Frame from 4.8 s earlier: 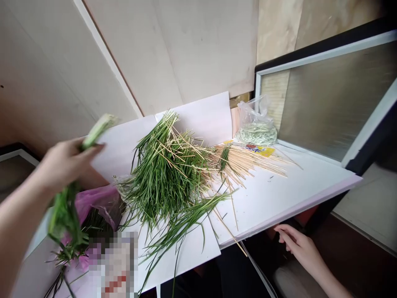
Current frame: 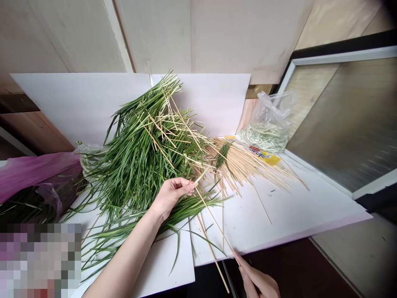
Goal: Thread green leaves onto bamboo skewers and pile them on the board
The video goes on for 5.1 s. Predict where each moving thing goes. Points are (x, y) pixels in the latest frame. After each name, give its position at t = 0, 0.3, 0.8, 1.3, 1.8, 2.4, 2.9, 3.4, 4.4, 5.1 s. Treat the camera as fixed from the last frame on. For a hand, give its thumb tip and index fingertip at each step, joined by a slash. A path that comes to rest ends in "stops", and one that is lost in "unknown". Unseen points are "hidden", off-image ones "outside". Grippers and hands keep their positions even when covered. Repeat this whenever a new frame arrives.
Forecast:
bamboo skewer: (216, 223) (222, 222) (231, 226) (242, 226) (240, 220) (235, 213) (234, 213) (236, 213) (244, 220) (239, 217)
green chive leaf: (163, 215) (169, 211) (186, 217) (203, 243) (199, 246) (207, 246) (206, 246) (209, 246) (204, 243) (202, 243)
green chive leaf: hidden hidden hidden hidden (172, 205) (191, 193) (192, 194) (194, 194) (197, 230) (197, 219)
left hand: (199, 185)/(194, 189) (209, 183)/(203, 185) (230, 195)/(221, 198) (241, 217)/(236, 213) (198, 190)/(197, 190) (220, 173)/(217, 171) (222, 174)/(218, 172) (223, 172)/(217, 174) (223, 199)/(224, 201) (207, 191)/(199, 187)
right hand: (243, 271)/(233, 252) (246, 273)/(237, 252) (250, 272)/(245, 252) (253, 264)/(249, 243) (256, 255)/(248, 238) (262, 255)/(250, 237) (259, 255)/(248, 237) (259, 256)/(255, 239) (258, 257)/(249, 240) (257, 255)/(249, 239)

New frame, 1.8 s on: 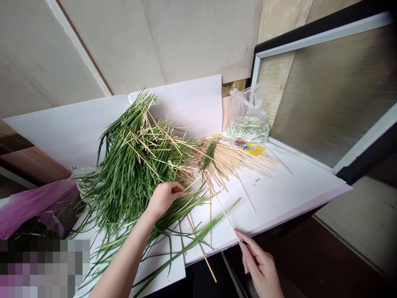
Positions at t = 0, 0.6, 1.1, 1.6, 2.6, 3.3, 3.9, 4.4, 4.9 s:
bamboo skewer: (226, 215) (220, 209) (220, 209) (220, 209) (231, 214) (226, 212) (220, 209) stops
green chive leaf: (189, 246) (194, 244) stops
green chive leaf: (161, 212) (174, 198) (175, 199) (176, 199) (189, 231) (188, 221) (185, 222) stops
green chive leaf: hidden hidden hidden hidden hidden (168, 211) (176, 204) stops
left hand: (184, 193)/(184, 194) (199, 174)/(198, 173) (200, 175)/(199, 174) (201, 173)/(198, 176) (206, 199)/(208, 200) (191, 193)/(185, 191) (198, 172)/(196, 172) (198, 173)/(196, 173) (199, 174)/(198, 175)

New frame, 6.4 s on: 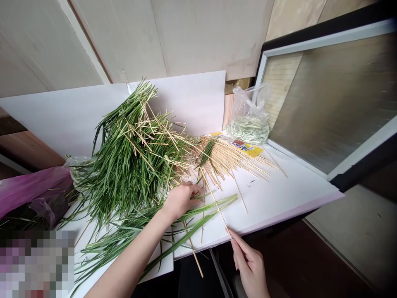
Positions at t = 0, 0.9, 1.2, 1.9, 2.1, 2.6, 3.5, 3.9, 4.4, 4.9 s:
green chive leaf: hidden (170, 200) (171, 200) (170, 199) (170, 199) (170, 198) (176, 215) (176, 215) (179, 219) (179, 218)
left hand: (199, 202)/(201, 196) (199, 167)/(196, 167) (199, 168)/(199, 169) (198, 168)/(199, 168) (199, 168)/(199, 170) (199, 169)/(198, 173) (218, 200)/(216, 203) (213, 197)/(212, 197) (223, 204)/(214, 205) (188, 209)/(187, 204)

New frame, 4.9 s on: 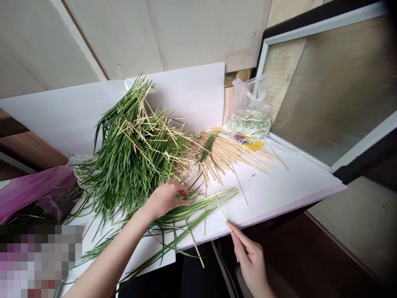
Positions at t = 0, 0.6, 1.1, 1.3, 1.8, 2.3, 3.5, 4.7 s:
green chive leaf: (160, 214) (159, 201) (166, 196) (170, 198) stops
left hand: (188, 204)/(188, 199) (183, 167)/(178, 170) (190, 156)/(186, 159) (201, 163)/(197, 163) stops

